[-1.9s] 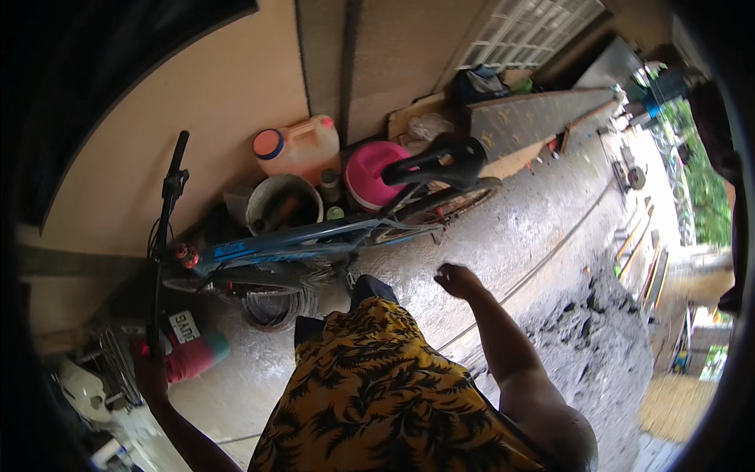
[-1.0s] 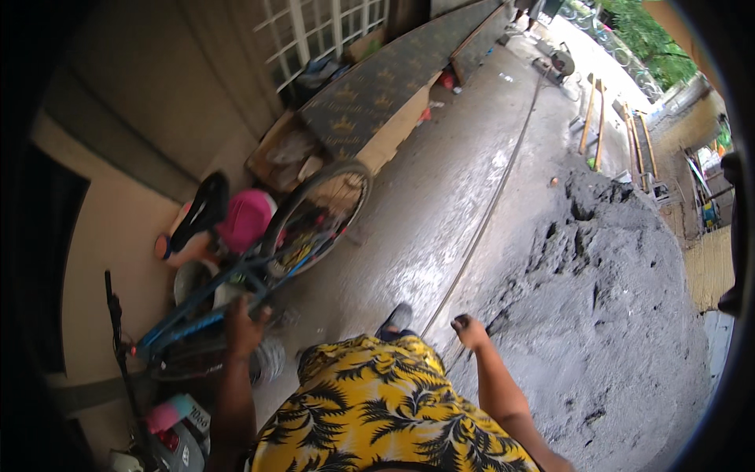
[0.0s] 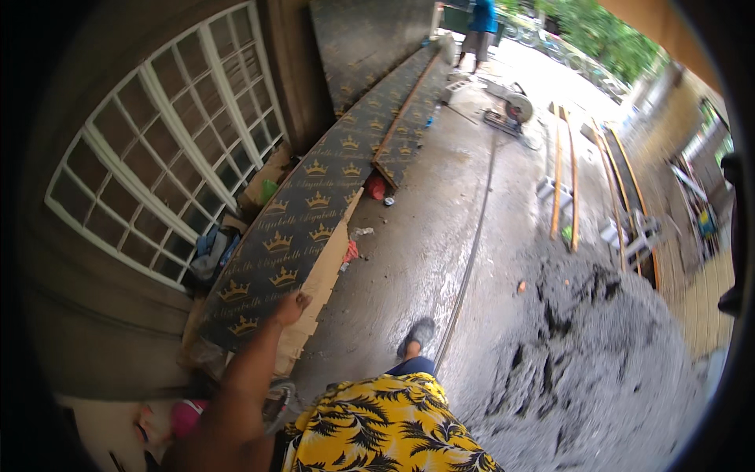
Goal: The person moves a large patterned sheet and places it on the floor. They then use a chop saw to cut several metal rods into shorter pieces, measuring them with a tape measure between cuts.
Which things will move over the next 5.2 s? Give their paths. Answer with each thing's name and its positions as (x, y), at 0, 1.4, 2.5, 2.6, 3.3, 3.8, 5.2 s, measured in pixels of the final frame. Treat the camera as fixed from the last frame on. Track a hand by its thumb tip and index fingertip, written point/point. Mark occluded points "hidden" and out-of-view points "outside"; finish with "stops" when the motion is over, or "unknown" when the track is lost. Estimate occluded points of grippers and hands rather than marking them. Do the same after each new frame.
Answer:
large black sheet with gold crown pattern: (368, 41) (368, 41) (346, 28) (347, 24) outside outside (450, 20)
left hand: (311, 297)/(304, 300) (315, 73)/(303, 83) (323, 85)/(321, 90) (324, 78)/(322, 83) outside/(302, 3) outside outside/(347, 6)
right hand: (463, 438)/(463, 441) (478, 134)/(477, 139) (395, 74)/(396, 78) (406, 86)/(408, 90) (460, 153)/(464, 159) (467, 149)/(469, 155) (500, 132)/(502, 149)

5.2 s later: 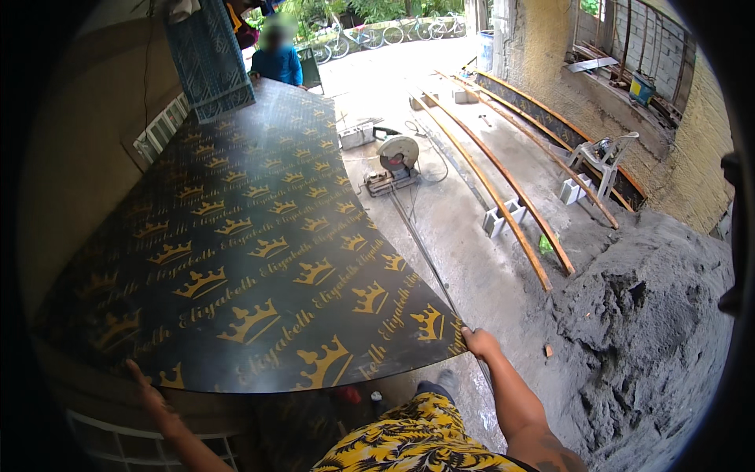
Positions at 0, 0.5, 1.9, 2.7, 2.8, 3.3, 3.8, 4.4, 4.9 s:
large black sheet with gold crown pattern: (260, 218) (358, 175) (522, 108) (489, 116) (477, 122) (449, 133) (453, 163) (446, 143) (435, 126)
left hand: (129, 360)/(137, 363) (117, 408)/(124, 392) (563, 168)/(564, 179) (443, 248)/(444, 260) (435, 266)/(433, 278) (432, 274)/(427, 284) (424, 271)/(417, 280) (434, 286)/(426, 288) (347, 422)/(350, 419)
right hand: (464, 329)/(476, 337) (567, 246)/(576, 258) (594, 174)/(573, 175) (547, 202)/(543, 202) (541, 209)/(538, 207) (525, 222)/(521, 222) (514, 225)/(513, 228) (520, 305)/(529, 298) (529, 325)/(530, 315)

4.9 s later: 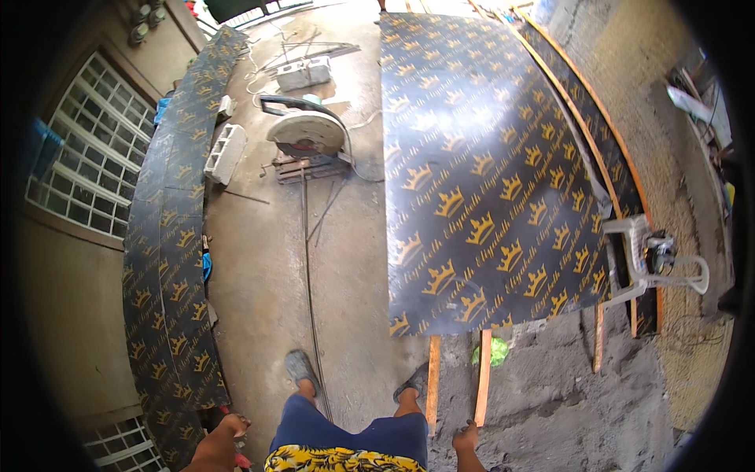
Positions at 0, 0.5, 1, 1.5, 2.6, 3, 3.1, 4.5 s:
left hand: (246, 428)/(251, 424) (185, 349)/(189, 352) (151, 259)/(155, 258) (148, 216)/(148, 218) (219, 89)/(223, 89) (214, 71)/(218, 74) (228, 79)/(233, 82) (297, 133)/(302, 132)
right hand: (459, 433)/(467, 422) (375, 398)/(382, 386) (322, 326)/(328, 327) (247, 205)/(255, 203) (199, 135)/(200, 140) (205, 138)/(205, 143) (254, 172)/(252, 177) (283, 105)/(287, 104)

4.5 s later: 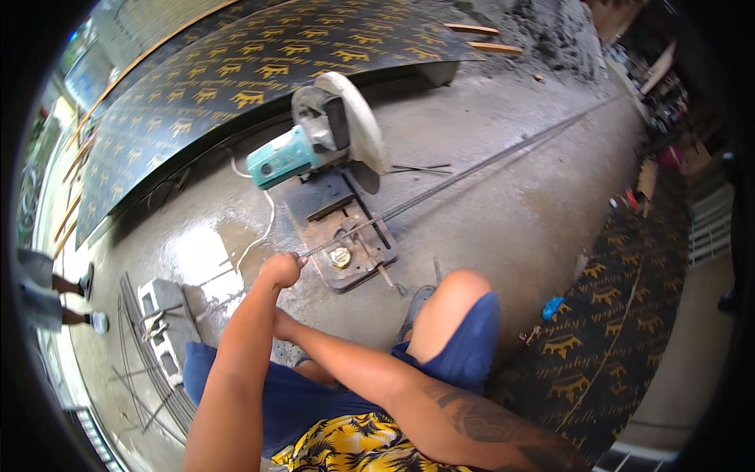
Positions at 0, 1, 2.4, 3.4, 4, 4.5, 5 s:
thin steel rod: (372, 222) (303, 240) (284, 250) (286, 254) (286, 254) (286, 254) (293, 246)
left hand: (302, 261)/(293, 262) (250, 264)/(243, 266) (246, 275)/(233, 263) (170, 296)/(160, 302) (187, 271)/(167, 274) (254, 292)/(243, 274) (247, 265)/(241, 268)
right hand: (249, 321)/(245, 313) (315, 317)/(321, 313) (363, 261)/(359, 255) (373, 260)/(370, 250) (369, 266)/(369, 253) (340, 286)/(339, 271) (324, 105)/(334, 74)

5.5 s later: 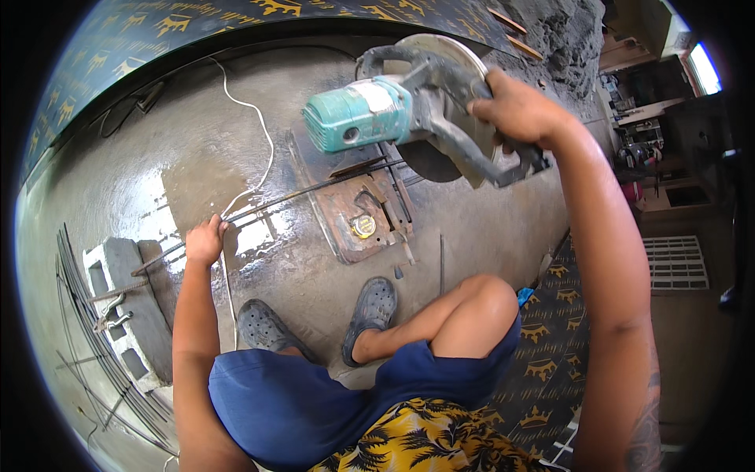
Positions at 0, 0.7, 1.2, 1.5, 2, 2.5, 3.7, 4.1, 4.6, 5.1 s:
teal chop saw: (407, 118) (395, 133) (395, 150) (396, 152) (399, 153) (397, 148) (386, 158) (391, 161) (394, 139) (392, 107)
thin steel rod: (277, 201) (269, 200) (261, 203) (263, 201) (262, 203) (265, 201) (254, 209) (259, 210) (255, 212) (246, 284)
left hand: (226, 224)/(215, 230) (225, 220)/(213, 224) (225, 219)/(212, 225) (226, 218)/(212, 223) (226, 219)/(213, 224) (228, 217)/(214, 222) (221, 222)/(210, 233) (224, 222)/(213, 233) (230, 223)/(217, 234) (239, 300)/(230, 323)
right hand: (469, 106)/(484, 100) (443, 113)/(453, 123) (440, 151)/(452, 156) (440, 157)/(452, 160) (439, 170)/(447, 167) (439, 171)/(450, 163) (431, 183)/(443, 162) (432, 185)/(444, 163) (439, 143)/(452, 137) (460, 49)/(457, 52)

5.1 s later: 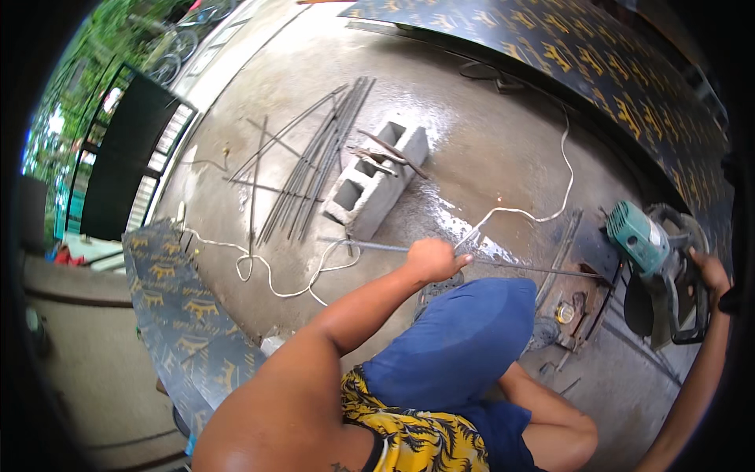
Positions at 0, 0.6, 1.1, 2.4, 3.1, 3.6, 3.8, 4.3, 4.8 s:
teal chop saw: (643, 254) (647, 261) (644, 259) (644, 259) (644, 259) (644, 259) (651, 253) (642, 269) (620, 284)
thin steel rod: (466, 258) (303, 138) hidden hidden hidden hidden hidden hidden hidden
thin steel rod: hidden hidden (638, 332) (612, 351) (552, 248) (527, 236) (517, 229) (528, 236) (527, 233)
left hand: (469, 260)/(440, 264) (261, 196)/(241, 202) (335, 237)/(320, 226) (573, 340)/(570, 317) (512, 224)/(499, 216) (494, 222)/(482, 211) (501, 218)/(485, 208) (496, 216)/(480, 207) (495, 211)/(477, 206)
right hand: (697, 250)/(695, 251) (684, 228)/(692, 234) (607, 354)/(611, 347) (531, 304)/(530, 299) (484, 323)/(497, 304) (664, 297)/(680, 279) (702, 265)/(711, 262) (673, 277)/(674, 282) (634, 316)/(642, 317)

